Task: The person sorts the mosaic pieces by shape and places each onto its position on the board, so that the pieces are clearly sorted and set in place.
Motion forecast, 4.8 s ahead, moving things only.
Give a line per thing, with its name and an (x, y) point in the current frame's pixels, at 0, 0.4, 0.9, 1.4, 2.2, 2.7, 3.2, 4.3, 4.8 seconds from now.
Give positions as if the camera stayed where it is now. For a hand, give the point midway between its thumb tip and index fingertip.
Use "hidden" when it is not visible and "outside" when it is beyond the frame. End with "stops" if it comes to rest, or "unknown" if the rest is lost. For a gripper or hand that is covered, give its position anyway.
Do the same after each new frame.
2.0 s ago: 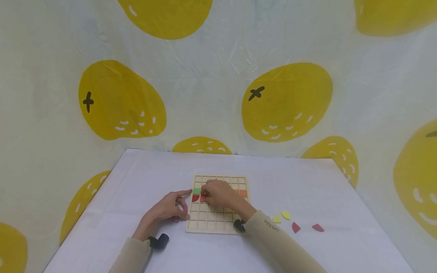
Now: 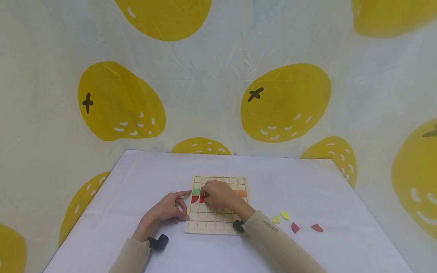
right hand: (206, 201) (208, 199) (220, 200) (241, 201) (274, 205) (286, 213) (288, 217) (289, 212) (288, 212)

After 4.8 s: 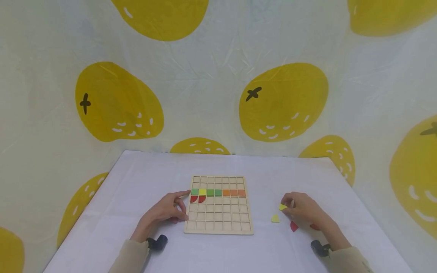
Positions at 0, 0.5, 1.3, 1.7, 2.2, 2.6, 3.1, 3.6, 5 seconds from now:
yellow quarter-circle mosaic piece: (282, 207) (281, 205) (276, 201) (272, 199) (265, 198) (258, 196) (251, 195) (242, 194) (221, 196)
right hand: (287, 211) (286, 209) (280, 205) (276, 202) (269, 200) (264, 199) (256, 197) (247, 196) (225, 198)

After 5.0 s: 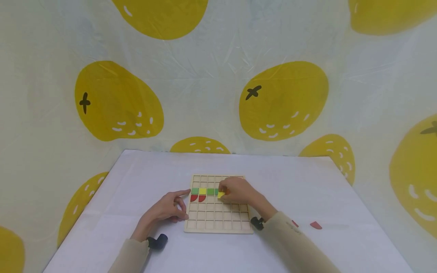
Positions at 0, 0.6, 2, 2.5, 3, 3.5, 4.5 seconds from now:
yellow quarter-circle mosaic piece: (221, 195) (215, 198) (210, 199) stops
right hand: (225, 197) (220, 200) (214, 201) stops

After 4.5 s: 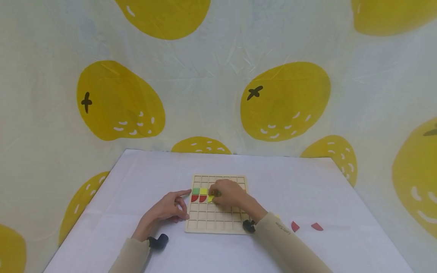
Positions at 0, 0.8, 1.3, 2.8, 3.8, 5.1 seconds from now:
yellow quarter-circle mosaic piece: (278, 217) (278, 217) (278, 217) (275, 209) (274, 208) (266, 200)
right hand: (216, 199) (241, 198) (264, 200) (278, 212) (280, 211) (272, 202)

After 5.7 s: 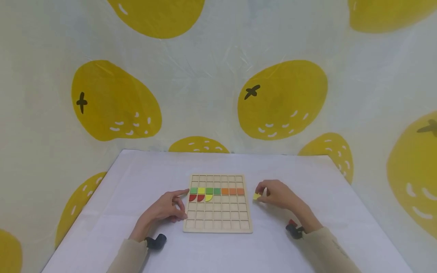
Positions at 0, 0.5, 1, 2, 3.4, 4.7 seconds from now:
yellow quarter-circle mosaic piece: (256, 196) (248, 194) (241, 194) (224, 196) (216, 198) (217, 198)
right hand: (261, 198) (253, 196) (246, 196) (229, 199) (222, 199) (259, 203)

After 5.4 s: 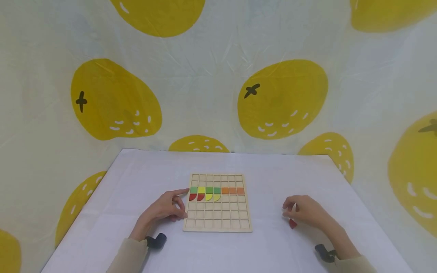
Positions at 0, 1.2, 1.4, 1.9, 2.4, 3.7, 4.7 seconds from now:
red quarter-circle mosaic piece: (292, 224) (289, 216) (288, 214) (286, 211) (285, 208) (263, 193) (244, 193)
right hand: (288, 215) (294, 218) (294, 217) (292, 214) (289, 211) (266, 195) (247, 194)

